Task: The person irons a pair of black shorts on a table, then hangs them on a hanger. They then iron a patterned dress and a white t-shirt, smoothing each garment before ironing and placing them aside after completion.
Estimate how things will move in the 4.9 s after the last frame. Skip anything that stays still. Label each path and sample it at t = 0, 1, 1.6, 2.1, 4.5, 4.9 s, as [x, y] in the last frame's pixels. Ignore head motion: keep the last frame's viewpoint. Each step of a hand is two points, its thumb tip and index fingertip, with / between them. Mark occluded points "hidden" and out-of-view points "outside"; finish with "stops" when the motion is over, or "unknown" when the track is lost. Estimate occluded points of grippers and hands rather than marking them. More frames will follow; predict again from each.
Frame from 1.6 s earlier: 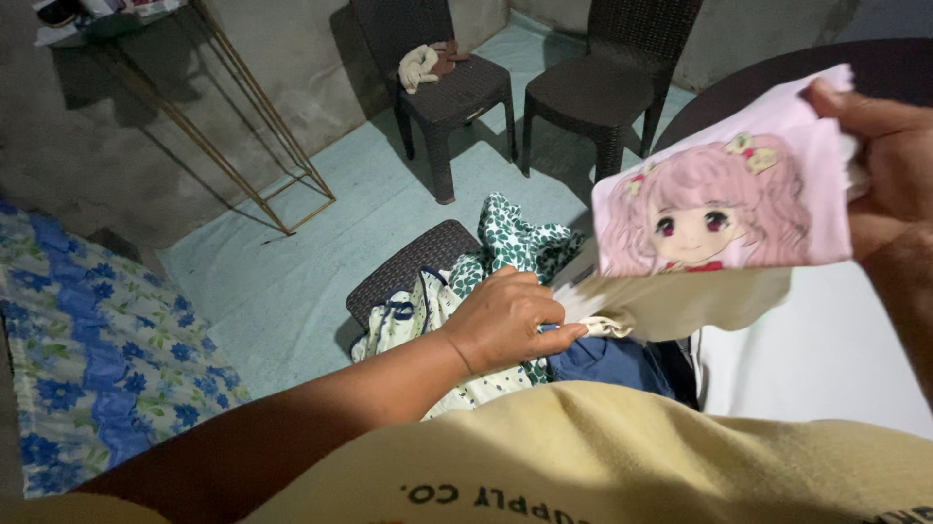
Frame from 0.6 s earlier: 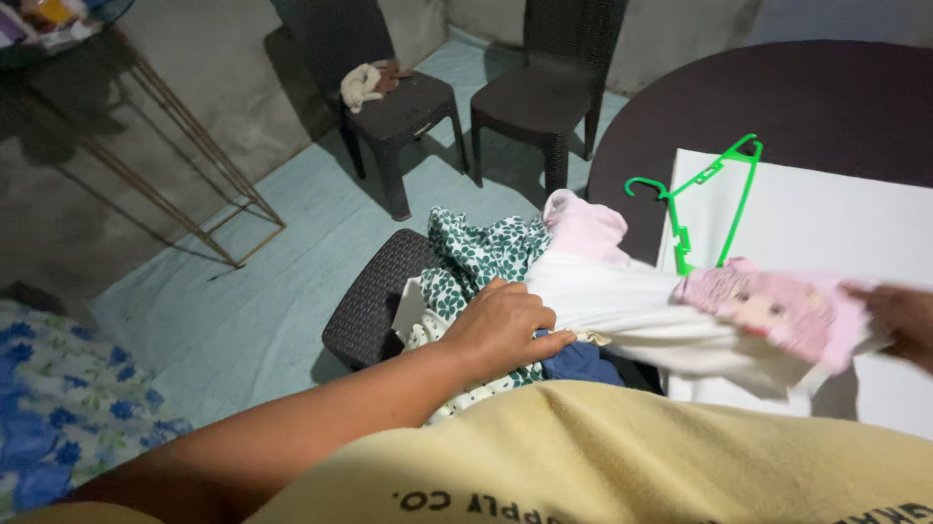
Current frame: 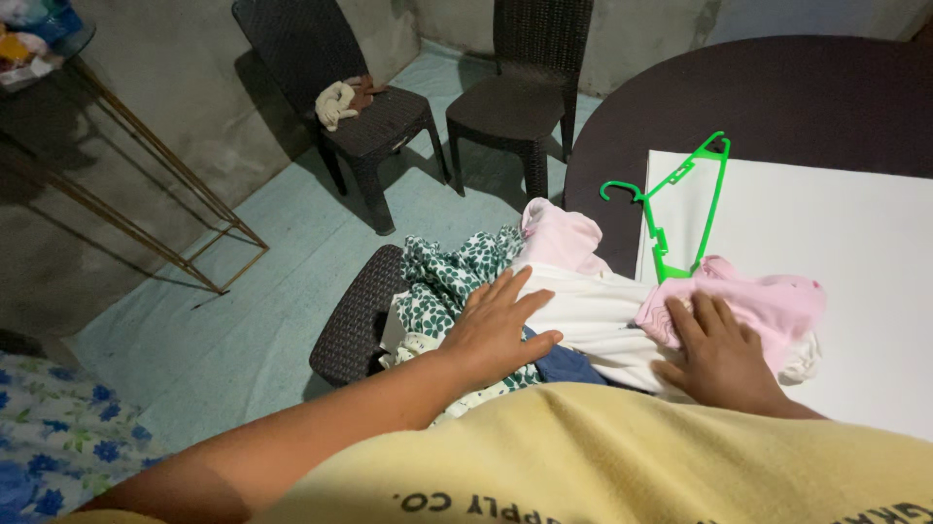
pink shirt with cartoon girl print: [736, 309] outside stops
white t-shirt with blue lettering: [612, 320] [642, 335] [659, 306] [659, 306] hidden [789, 252]
cream speckled garment: [445, 381] [445, 381] [419, 383] [447, 388] [417, 469] [462, 428]
green leaf-print garment: [452, 277] [452, 277] [450, 292] [468, 294] [445, 298] [532, 296]
dark blue garment: [566, 364] [566, 364] [566, 364] [566, 364] [528, 390] [604, 400]
left hand: [557, 339]/[548, 292] [500, 365]/[488, 280] [366, 425]/[385, 449] [429, 341]/[428, 327] [370, 353]/[368, 352] [432, 309]/[422, 311]
right hand: [659, 362]/[674, 299] [575, 291]/[571, 282] [496, 358]/[513, 319] [507, 334]/[529, 319] unknown

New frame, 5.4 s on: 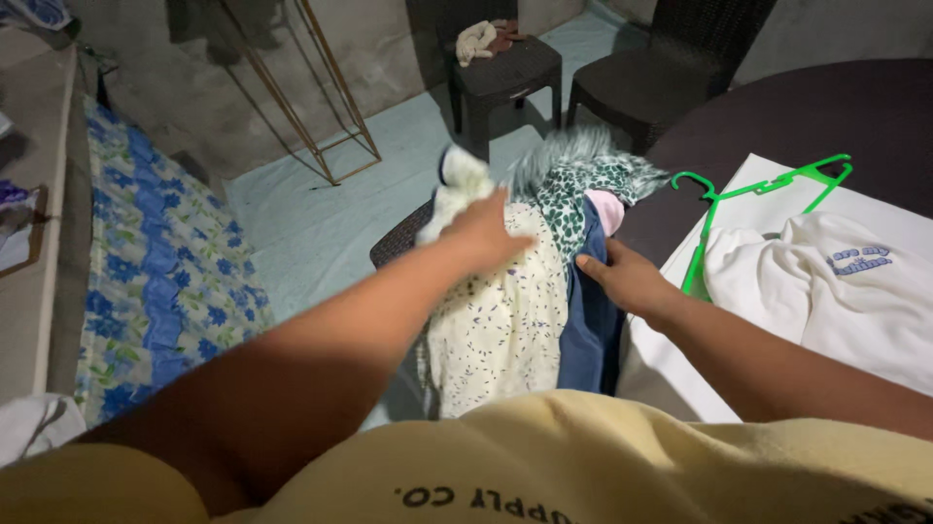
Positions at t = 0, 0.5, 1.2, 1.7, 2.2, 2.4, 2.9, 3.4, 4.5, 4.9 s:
pink shirt with cartoon girl print: outside outside outside outside outside outside outside outside outside [832, 161]
white t-shirt with blue lettering: [824, 291] [824, 291] [824, 291] [824, 291] [824, 291] [824, 291] [864, 315] [919, 330] outside outside
cream speckled garment: [493, 306] [488, 303] [431, 298] [524, 265] stops
green leaf-print garment: [576, 186] [521, 192] [521, 192] [550, 194] [559, 213] [559, 230] [542, 240] stops
dark blue garment: [589, 313] [583, 315] [635, 308] stops
plain pale pink garment: [605, 211] [602, 212] [569, 245] [585, 244] [605, 240] stops
left hand: [540, 240]/[510, 181] [509, 312]/[498, 237] [453, 323]/[458, 252] [570, 300]/[581, 254] [577, 215]/[546, 191] [603, 214]/[581, 192] [814, 323]/[800, 318] [900, 324]/[921, 314] [898, 302]/[867, 301] [794, 182]/[791, 163]
right hand: [577, 255]/[586, 252] [574, 246]/[589, 217] [581, 227]/[592, 226] [596, 231]/[593, 235] [824, 362]/[798, 369] [905, 406]/[877, 406] outside/[929, 446] outside outside outside

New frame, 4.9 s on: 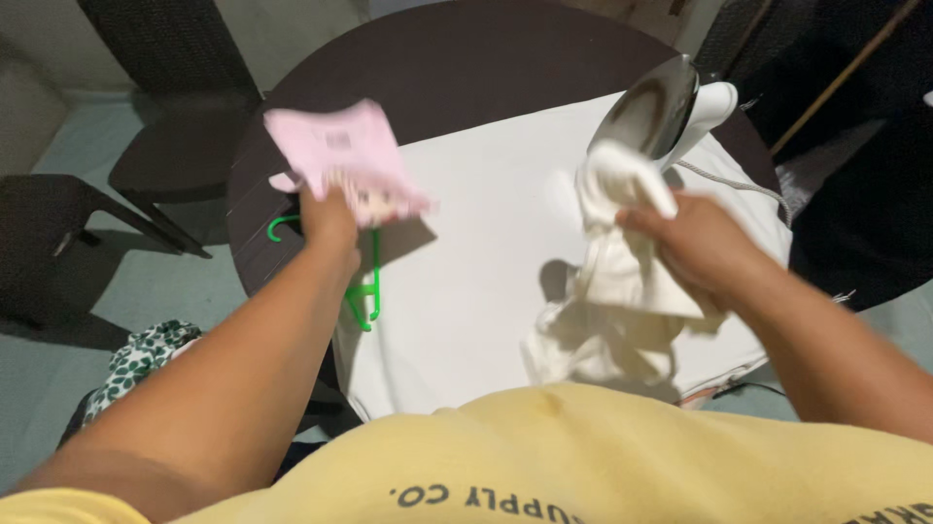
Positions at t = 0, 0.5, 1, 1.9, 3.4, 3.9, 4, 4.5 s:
pink shirt with cartoon girl print: [344, 160] [370, 221] [360, 217] stops
white t-shirt with blue lettering: [620, 284] [504, 316] [534, 314] [513, 312] [473, 317] [472, 322] [474, 322] [482, 325]
left hand: [339, 190]/[328, 174] [396, 238]/[362, 209] [438, 277]/[409, 256] [404, 280]/[406, 275] [476, 359]/[461, 344] [496, 404]/[478, 391] [497, 403]/[478, 391] [503, 319]/[490, 305]
right hand: [622, 218]/[623, 225] [554, 288]/[561, 287] [644, 246]/[647, 235] [608, 229]/[589, 227] [613, 273]/[611, 274] [614, 271]/[604, 270] [613, 272]/[601, 268] [615, 282]/[607, 286]

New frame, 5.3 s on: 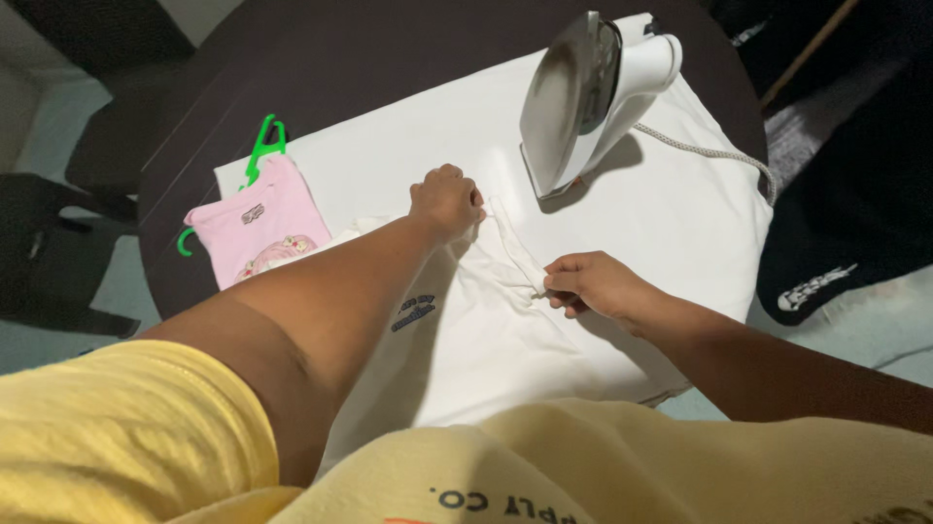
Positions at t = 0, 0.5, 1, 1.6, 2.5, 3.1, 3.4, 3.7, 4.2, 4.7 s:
white t-shirt with blue lettering: [459, 327] [466, 316] [469, 318] [466, 319] [421, 333] stops
left hand: [481, 212]/[474, 210] [485, 188]/[488, 183] [511, 200]/[497, 210] [502, 200]/[492, 194] [431, 231]/[441, 230] [451, 213]/[454, 226] [437, 214]/[453, 229] [442, 223]/[456, 220] [444, 223]/[452, 215] [454, 233]/[471, 230]
right hand: [548, 278]/[542, 286] [556, 275]/[549, 284] [552, 279]/[543, 283] [540, 315]/[528, 296] [473, 267]/[475, 264] [484, 249]/[486, 254] [509, 240]/[505, 245] [499, 245]/[495, 225] [470, 241]/[465, 222] [490, 230]/[491, 225]

